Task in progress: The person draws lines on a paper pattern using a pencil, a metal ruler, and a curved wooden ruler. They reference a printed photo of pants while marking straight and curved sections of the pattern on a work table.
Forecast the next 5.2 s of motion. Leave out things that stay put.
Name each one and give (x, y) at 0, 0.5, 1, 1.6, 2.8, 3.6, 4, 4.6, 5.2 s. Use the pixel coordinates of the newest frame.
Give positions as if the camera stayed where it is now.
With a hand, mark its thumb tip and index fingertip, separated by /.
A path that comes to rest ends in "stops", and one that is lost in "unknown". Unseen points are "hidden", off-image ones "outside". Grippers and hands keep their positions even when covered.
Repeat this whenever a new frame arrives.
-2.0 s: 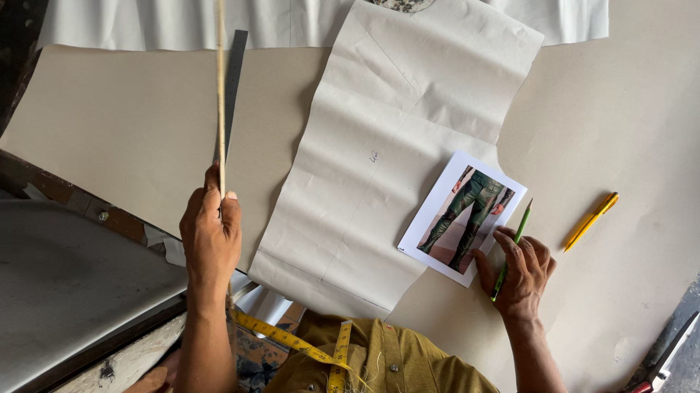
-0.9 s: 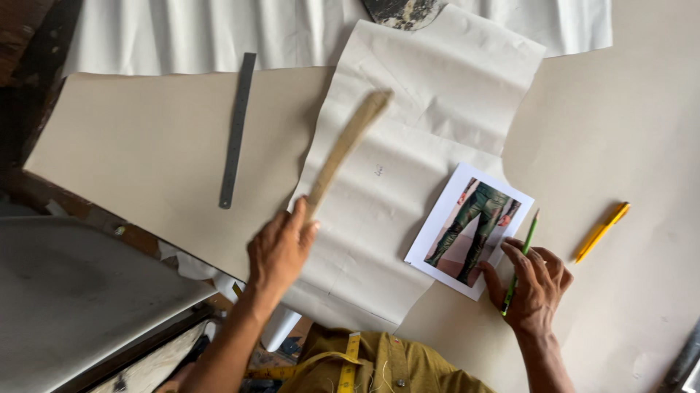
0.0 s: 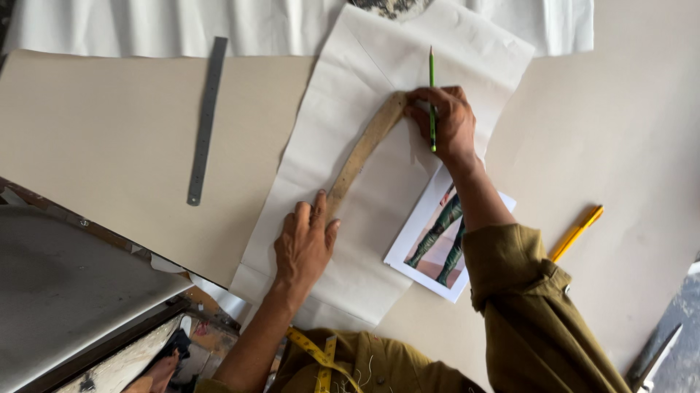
curved wooden ruler: (331, 207) (343, 209) (343, 210) (191, 154) (174, 166) stops
metal ruler: (207, 121) (207, 121) (207, 121) (207, 121) (390, 93) (388, 73) (388, 74) (392, 77) (390, 92)
green pencil: (432, 100) (449, 105) (448, 105) (522, 197) (487, 247) (519, 207) (457, 121) (471, 115) (501, 250)
left hand: (337, 225)/(318, 196) (343, 230)/(329, 203) (344, 231)/(331, 205) (213, 161)/(189, 140) (403, 136)/(374, 85) (415, 122)/(376, 72) (414, 122)/(378, 72) (419, 123)/(386, 75) (404, 143)/(390, 91)
right hand: (409, 108)/(412, 93) (437, 110)/(430, 97) (440, 115)/(427, 103) (495, 193)/(495, 178) (468, 246)/(473, 229) (516, 204)/(500, 185) (448, 112)/(438, 108) (459, 114)/(452, 117) (472, 255)/(492, 230)

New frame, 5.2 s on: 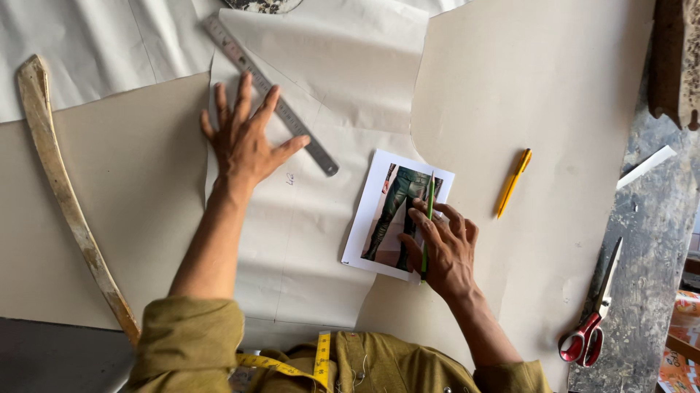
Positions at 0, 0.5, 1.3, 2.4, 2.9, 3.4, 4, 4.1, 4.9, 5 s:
metal ruler: (271, 96) (290, 224) (293, 232) (298, 236) (306, 228) (321, 228) (325, 232) (326, 232) stops
green pencil: (428, 226) (446, 243) (391, 302) (405, 274) (398, 284) (415, 281) (417, 282) (418, 281) (421, 281) (424, 284)
printed photo of pants: (397, 215) (405, 221) (407, 224) (411, 207) (445, 182) stops
left hand: (307, 144)/(275, 92) (330, 264)/(290, 215) (231, 268)/(222, 249) (328, 285)/(318, 246) (337, 276)/(330, 237) (323, 261)/(320, 228) (325, 263)/(317, 229) stops
right hand: (403, 239)/(414, 210) (413, 253)/(431, 225) (370, 301)/(368, 288) (398, 276)/(388, 261) (377, 285)/(379, 273) (392, 279)/(396, 272) (398, 282)/(402, 273) (399, 282)/(403, 273) (401, 287)/(405, 272) (403, 290)/(407, 277)

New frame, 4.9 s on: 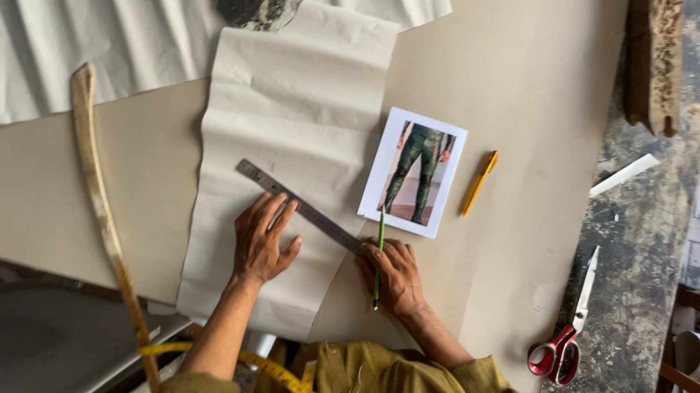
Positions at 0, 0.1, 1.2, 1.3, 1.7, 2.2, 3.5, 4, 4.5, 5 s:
metal ruler: (303, 209) (304, 208) (318, 306) (314, 305) (301, 298) (307, 306) (293, 300) (305, 278) (299, 284) (301, 286)
green pencil: (378, 258) (381, 260) (377, 260) (355, 260) (359, 255) (336, 289) (330, 273) (330, 270) (347, 268) (361, 256)
left hand: (301, 234)/(294, 202) (301, 235)/(291, 201) (303, 337)/(298, 311) (304, 337)/(300, 313) (294, 333)/(286, 310) (302, 324)/(291, 314) (304, 315)/(288, 298) (308, 299)/(298, 291) (300, 307)/(292, 296) (298, 308)/(293, 296)
right hand: (360, 261)/(364, 246) (361, 265)/(364, 250) (353, 271)/(358, 261) (341, 266)/(338, 264) (342, 255)/(338, 252) (317, 296)/(316, 285) (325, 281)/(307, 273) (321, 272)/(310, 266) (332, 264)/(325, 244) (344, 248)/(341, 241)

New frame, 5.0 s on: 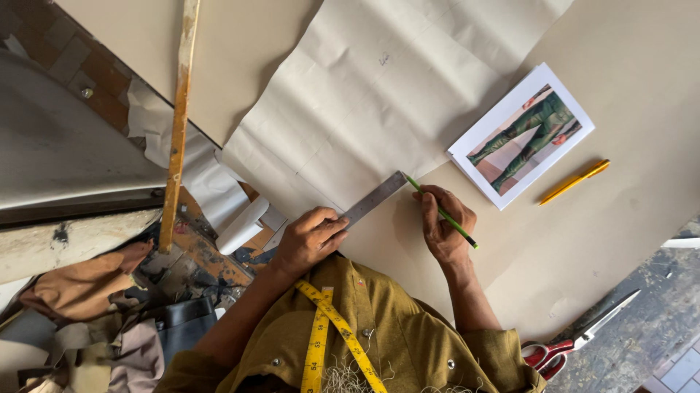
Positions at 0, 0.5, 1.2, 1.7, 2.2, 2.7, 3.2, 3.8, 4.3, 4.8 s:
green pencil: (440, 210) (442, 213) (436, 220) (439, 222) (436, 222) (441, 222) (438, 219) (435, 220) (472, 204) (490, 203)
printed photo of pants: (521, 135) (521, 135) (521, 135) (521, 135) (521, 135) (521, 135) (521, 135) (521, 135) (549, 141) (577, 126)
right hand: (428, 194)/(424, 188) (430, 196)/(427, 192) (427, 202)/(430, 197) (428, 203)/(431, 197) (427, 204)/(431, 199) (428, 207)/(433, 201) (427, 204)/(434, 199) (425, 205)/(430, 199) (467, 200)/(467, 179) (484, 192)/(489, 171)

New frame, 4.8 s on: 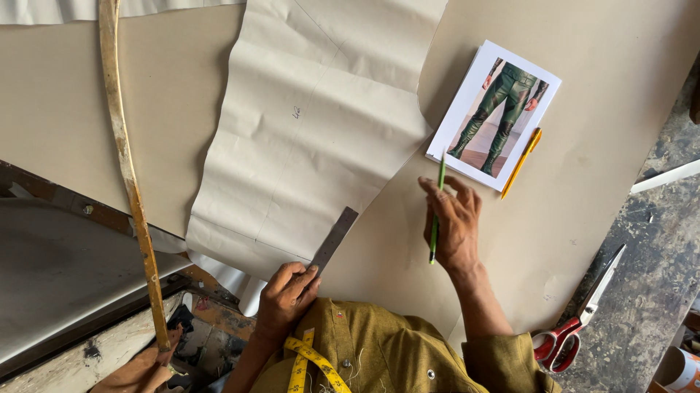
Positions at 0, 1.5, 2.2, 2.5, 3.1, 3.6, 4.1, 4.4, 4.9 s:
metal ruler: (323, 255) (314, 263) (310, 269) (310, 267) (316, 266) (314, 270) (313, 268) (319, 199) (367, 165)
green pencil: (437, 207) (391, 236) (379, 206) (376, 202) (383, 243) (382, 254) (384, 236) (373, 235) (374, 242)
left hand: (318, 282)/(316, 266) (316, 287)/(310, 271) (311, 295)/(305, 281) (310, 292)/(305, 278) (311, 293)/(309, 275) (308, 295)/(306, 281) (307, 296)/(303, 281) (311, 226)/(307, 213) (362, 185)/(361, 169)
right hand: (430, 197)/(424, 178) (374, 226)/(365, 208) (376, 204)/(359, 188) (371, 202)/(355, 183) (364, 235)/(361, 229) (359, 240)/(358, 236) (370, 230)/(360, 213) (367, 236)/(355, 215) (371, 242)/(361, 225)

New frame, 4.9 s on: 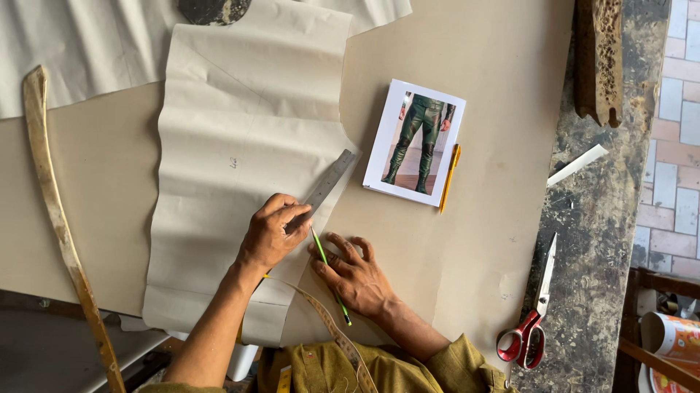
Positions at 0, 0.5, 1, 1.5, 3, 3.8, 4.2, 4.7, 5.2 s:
metal ruler: (312, 202) (315, 198) (316, 200) (323, 198) (319, 201) (323, 194) (322, 195) (324, 194) (333, 252)
green pencil: (330, 275) (354, 254) (362, 243) (362, 241) (370, 220) hidden hidden (374, 330) (376, 269)
left hand: (310, 222)/(307, 207) (311, 222)/(309, 207) (311, 221)/(310, 206) (321, 218)/(318, 205) (316, 221)/(313, 205) (318, 219)/(314, 203) (318, 216)/(314, 202) (320, 218)/(315, 202) (321, 274)/(322, 260)
right hand: (327, 275)/(315, 261) (351, 256)/(337, 233) (359, 254)/(348, 223) (363, 248)/(349, 221) (353, 206)/(352, 198) (372, 333)/(367, 318) (358, 321)/(356, 305) (355, 371)/(343, 349) (354, 270)/(353, 250)

